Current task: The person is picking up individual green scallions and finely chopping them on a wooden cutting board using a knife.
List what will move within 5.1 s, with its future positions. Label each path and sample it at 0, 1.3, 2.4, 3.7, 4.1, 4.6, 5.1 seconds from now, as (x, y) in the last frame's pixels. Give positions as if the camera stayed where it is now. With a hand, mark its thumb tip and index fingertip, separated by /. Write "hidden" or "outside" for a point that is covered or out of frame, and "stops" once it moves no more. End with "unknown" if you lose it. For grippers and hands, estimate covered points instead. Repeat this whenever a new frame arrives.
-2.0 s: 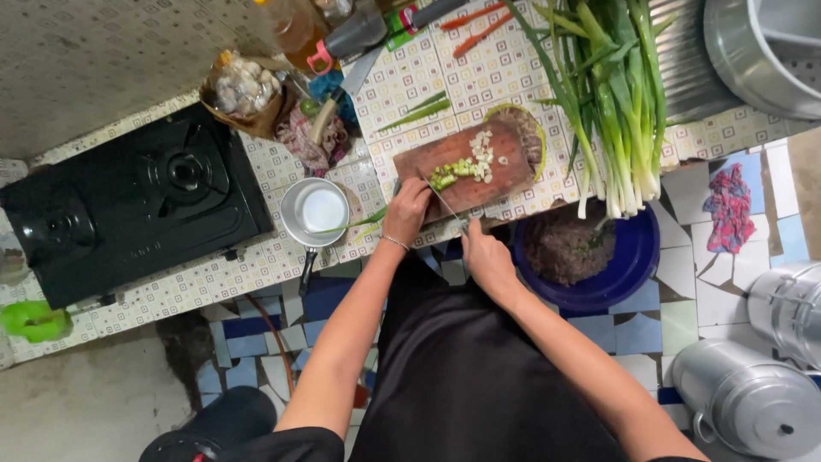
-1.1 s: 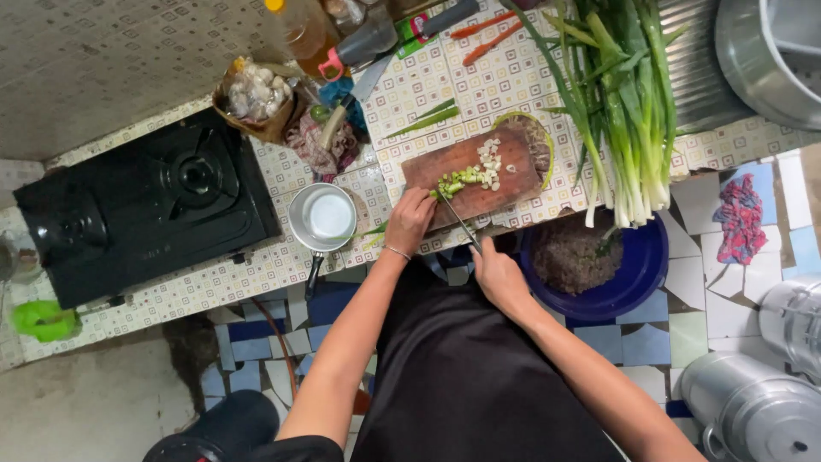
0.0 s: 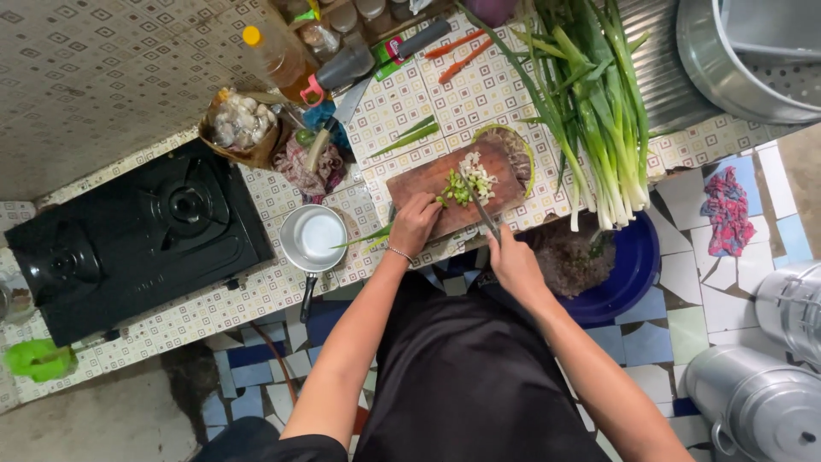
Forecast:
kitchen knife: (485, 216) (471, 233) (465, 222) (468, 228) (473, 240) (455, 221) (466, 231)
right hand: (484, 238)/(495, 236) (479, 267)/(494, 259) (469, 248)/(483, 239) (474, 257)/(487, 252) (485, 274)/(496, 263) (466, 248)/(478, 234) (473, 258)/(487, 249)

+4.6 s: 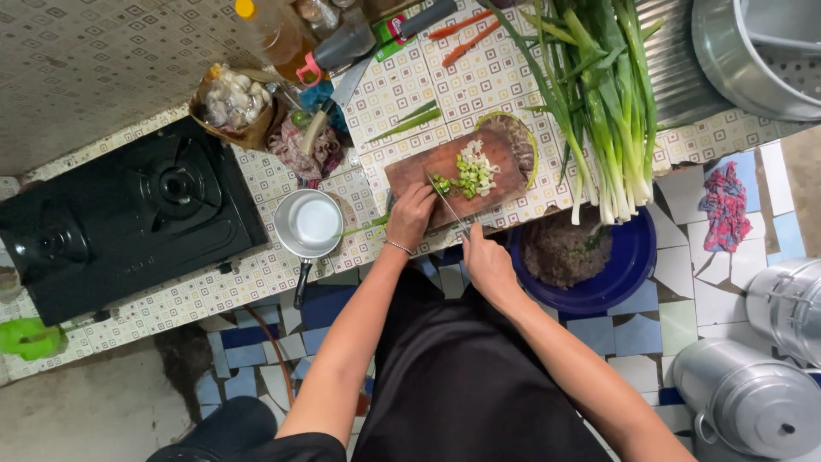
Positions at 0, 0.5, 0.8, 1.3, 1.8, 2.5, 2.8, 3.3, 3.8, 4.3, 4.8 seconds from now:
kitchen knife: (454, 213) (465, 224) (454, 217) (453, 217) (459, 223) (464, 205) (463, 207) (473, 209) (468, 218) (463, 226) (464, 224)
long green scallion: (390, 217) (388, 215) (387, 215) (386, 215) (384, 217) (394, 214) (415, 198) (427, 185) (421, 175) (419, 182) (413, 191)
left hand: (436, 199)/(436, 195) (435, 202)/(437, 194) (434, 202)/(436, 198) (434, 201)/(433, 196) (433, 200)/(430, 195) (444, 198)/(444, 193) (435, 206)/(433, 193) (430, 193)/(438, 179) (434, 174)/(430, 167) (420, 180)/(424, 171) (413, 199)/(415, 193)
right hand: (464, 241)/(477, 227) (471, 252)/(485, 243) (464, 248)/(479, 237) (462, 246)/(476, 234) (463, 254)/(475, 246) (469, 236)/(481, 230) (467, 237)/(480, 234) (474, 240)/(486, 237) (473, 251)/(481, 253) (470, 255)/(482, 254) (470, 257)/(480, 256)

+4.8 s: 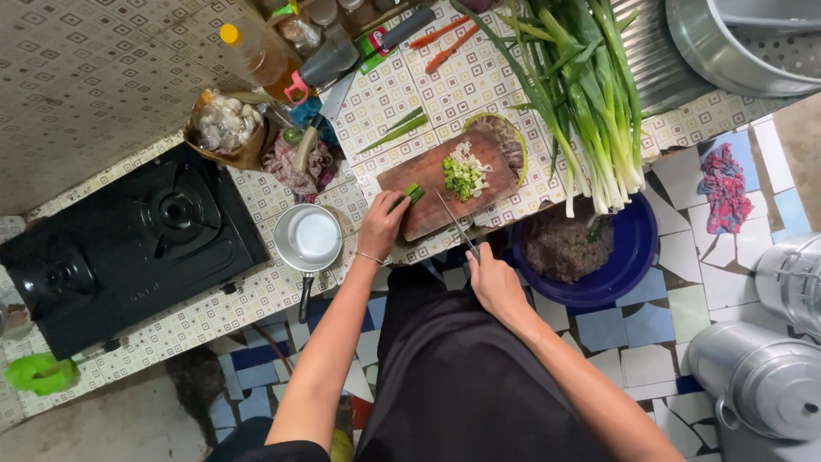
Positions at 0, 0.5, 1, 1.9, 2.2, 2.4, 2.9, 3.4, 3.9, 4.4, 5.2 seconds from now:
long green scallion: (405, 198) (418, 186) (420, 191) (404, 205) (408, 200) (401, 207) (399, 208) (398, 208) (395, 210) stops
left hand: (406, 206)/(408, 199) (430, 190)/(425, 183) (433, 194)/(428, 188) (427, 193)/(430, 188) (426, 194)/(430, 189) (426, 190)/(429, 189) (426, 194)/(427, 193) (426, 198)/(426, 194) (423, 198)/(424, 195) (421, 198)/(422, 198) (418, 205)/(417, 200)
right hand: (466, 258)/(477, 257) (466, 245)/(478, 243) (467, 252)/(478, 254) (477, 266)/(490, 264) (457, 244)/(471, 238) (468, 250)/(480, 250) (460, 242)/(473, 233) (462, 250)/(477, 244) (478, 266)/(491, 262) (473, 265)/(486, 256) (471, 265)/(482, 259)

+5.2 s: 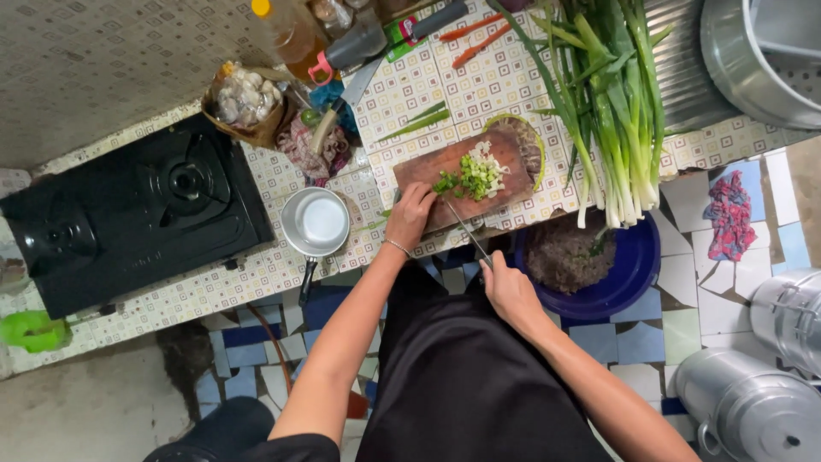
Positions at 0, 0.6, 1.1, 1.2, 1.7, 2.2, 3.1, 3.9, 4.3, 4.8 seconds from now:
kitchen knife: (470, 234) (470, 227) (466, 234) (468, 235) (470, 242) (445, 219) (462, 241) (459, 229) (465, 220) (460, 222)
long green scallion: (404, 205) (414, 202) (413, 203) (414, 200) (415, 200) (414, 202) (412, 201) (415, 199) (411, 201) (432, 193)
left hand: (433, 200)/(432, 195) (430, 200)/(432, 200) (428, 200)/(430, 198) (426, 202)/(430, 197) (430, 200)/(428, 200) (423, 202)/(424, 201) (423, 203)/(422, 201) (416, 206)/(418, 201) (417, 205)/(419, 202) (441, 198)/(436, 196)
right hand: (481, 265)/(492, 261) (481, 260)/(494, 254) (482, 268)/(492, 257) (482, 268)/(493, 260) (484, 273)/(497, 258) (459, 252)/(470, 236) (476, 274)/(486, 264) (466, 257)/(476, 253) (470, 247)/(480, 248) (465, 254)/(478, 246)

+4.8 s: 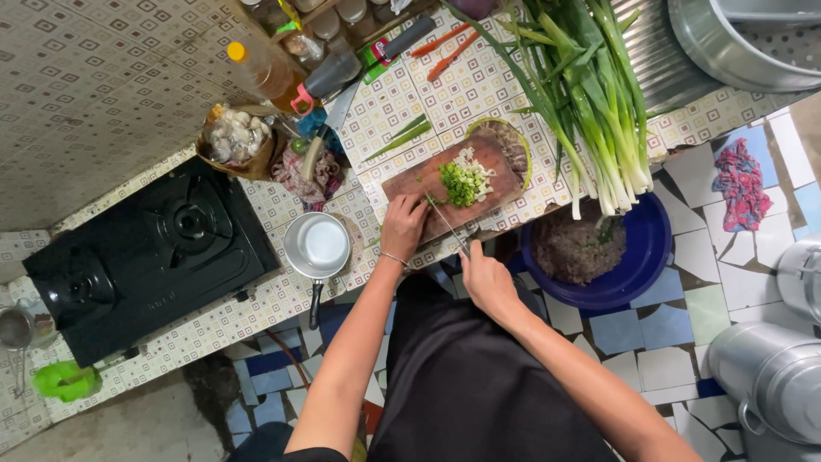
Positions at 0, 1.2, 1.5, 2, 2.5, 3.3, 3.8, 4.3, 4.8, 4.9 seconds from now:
kitchen knife: (452, 228) (460, 231) (471, 246) (468, 244) (468, 247) (451, 231) (443, 231) (448, 232) (443, 232) (442, 222)
left hand: (431, 207)/(427, 205) (428, 204)/(428, 202) (428, 205)/(426, 207) (424, 206)/(423, 207) (423, 206)/(420, 209) (420, 210)/(419, 208) (416, 211)/(416, 211) stops
right hand: (460, 259)/(473, 250) (472, 261)/(483, 258) (487, 276)/(499, 271) (485, 272)/(497, 257) (487, 277)/(496, 264) (465, 258)/(476, 246) (458, 259)/(468, 248) (462, 260)/(473, 249) (458, 262)/(468, 254) (454, 254)/(465, 244)

